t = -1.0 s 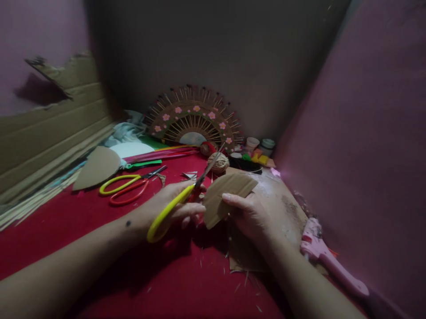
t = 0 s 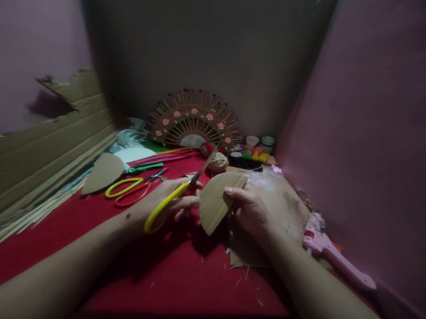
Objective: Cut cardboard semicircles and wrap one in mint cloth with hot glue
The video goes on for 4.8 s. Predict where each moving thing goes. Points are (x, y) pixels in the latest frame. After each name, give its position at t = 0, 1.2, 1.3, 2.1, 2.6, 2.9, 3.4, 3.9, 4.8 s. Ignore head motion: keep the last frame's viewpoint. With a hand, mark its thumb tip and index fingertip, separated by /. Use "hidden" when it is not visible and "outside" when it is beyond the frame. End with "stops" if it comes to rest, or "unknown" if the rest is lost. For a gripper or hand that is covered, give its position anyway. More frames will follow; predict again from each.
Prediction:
large scissors with yellow and red handles: (189, 184) (188, 194) (188, 189) (180, 174) (177, 172) (178, 173) (181, 176) (181, 176) (176, 173)
brown cardboard semicircle: (219, 198) (225, 187) (224, 186) (214, 188) (214, 191) (215, 193) (219, 207) (201, 200) (216, 191)
left hand: (203, 199)/(203, 190) (190, 198)/(191, 191) (192, 195)/(192, 189) (194, 194)/(197, 179) (189, 188)/(193, 181) (189, 191)/(196, 179) (192, 193)/(196, 178) (197, 191)/(199, 188) (192, 184)/(193, 181)
right hand: (225, 189)/(223, 182) (235, 180)/(233, 175) (235, 180)/(233, 174) (230, 189)/(222, 183) (233, 176)/(214, 183) (231, 179)/(214, 184) (232, 190)/(201, 192) (194, 220)/(206, 181) (218, 194)/(218, 178)

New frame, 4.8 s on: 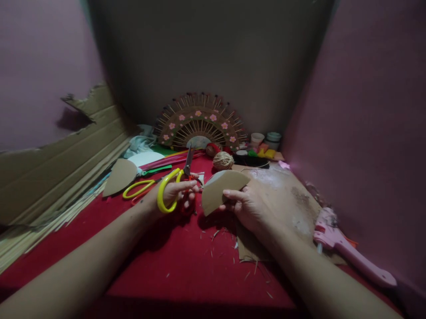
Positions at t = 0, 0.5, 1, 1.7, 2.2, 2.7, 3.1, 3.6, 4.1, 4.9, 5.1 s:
large scissors with yellow and red handles: (184, 173) (184, 173) (184, 173) (185, 173) (190, 175) (194, 180) (199, 191) (201, 195) (201, 196) (196, 190) (196, 191)
brown cardboard semicircle: (222, 189) (221, 189) (222, 191) (220, 192) (215, 199) (218, 204) (227, 202) (232, 196) (232, 196) (234, 198) (234, 200)
left hand: (199, 182)/(200, 180) (198, 182)/(200, 180) (200, 184)/(199, 180) (201, 182)/(200, 177) (203, 188)/(210, 181) (207, 201)/(213, 196) (209, 204)/(215, 196) (204, 203)/(211, 195) (204, 203)/(210, 197) (201, 202)/(207, 191) (201, 201)/(207, 188)
right hand: (224, 191)/(224, 176) (224, 192)/(223, 177) (224, 191)/(223, 177) (224, 192)/(222, 179) (219, 199)/(216, 189) (219, 195)/(215, 186) (228, 188)/(226, 182) (236, 180)/(237, 173) (235, 182)/(236, 174) (233, 183)/(234, 177) (233, 185)/(233, 178)

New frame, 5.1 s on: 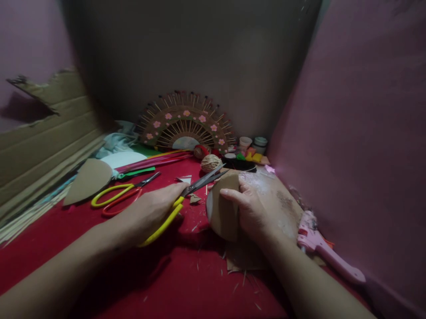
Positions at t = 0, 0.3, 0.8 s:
left hand: (187, 209)/(194, 194) (188, 211)/(193, 203) (189, 209)/(194, 204)

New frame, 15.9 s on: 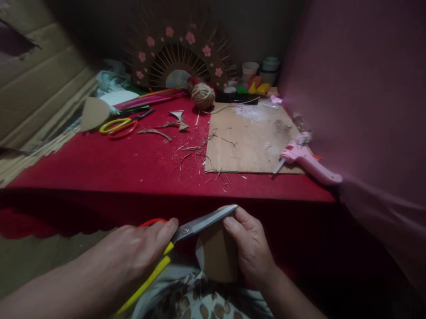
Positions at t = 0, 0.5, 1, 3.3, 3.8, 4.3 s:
large scissors with yellow and red handles: (172, 243) (175, 240) (179, 236) hidden hidden hidden
right hand: (223, 217)/(216, 220) (224, 217)/(215, 218) (224, 218)/(211, 220) (223, 219)/(207, 228) (220, 220)/(204, 229) (221, 215)/(206, 220)

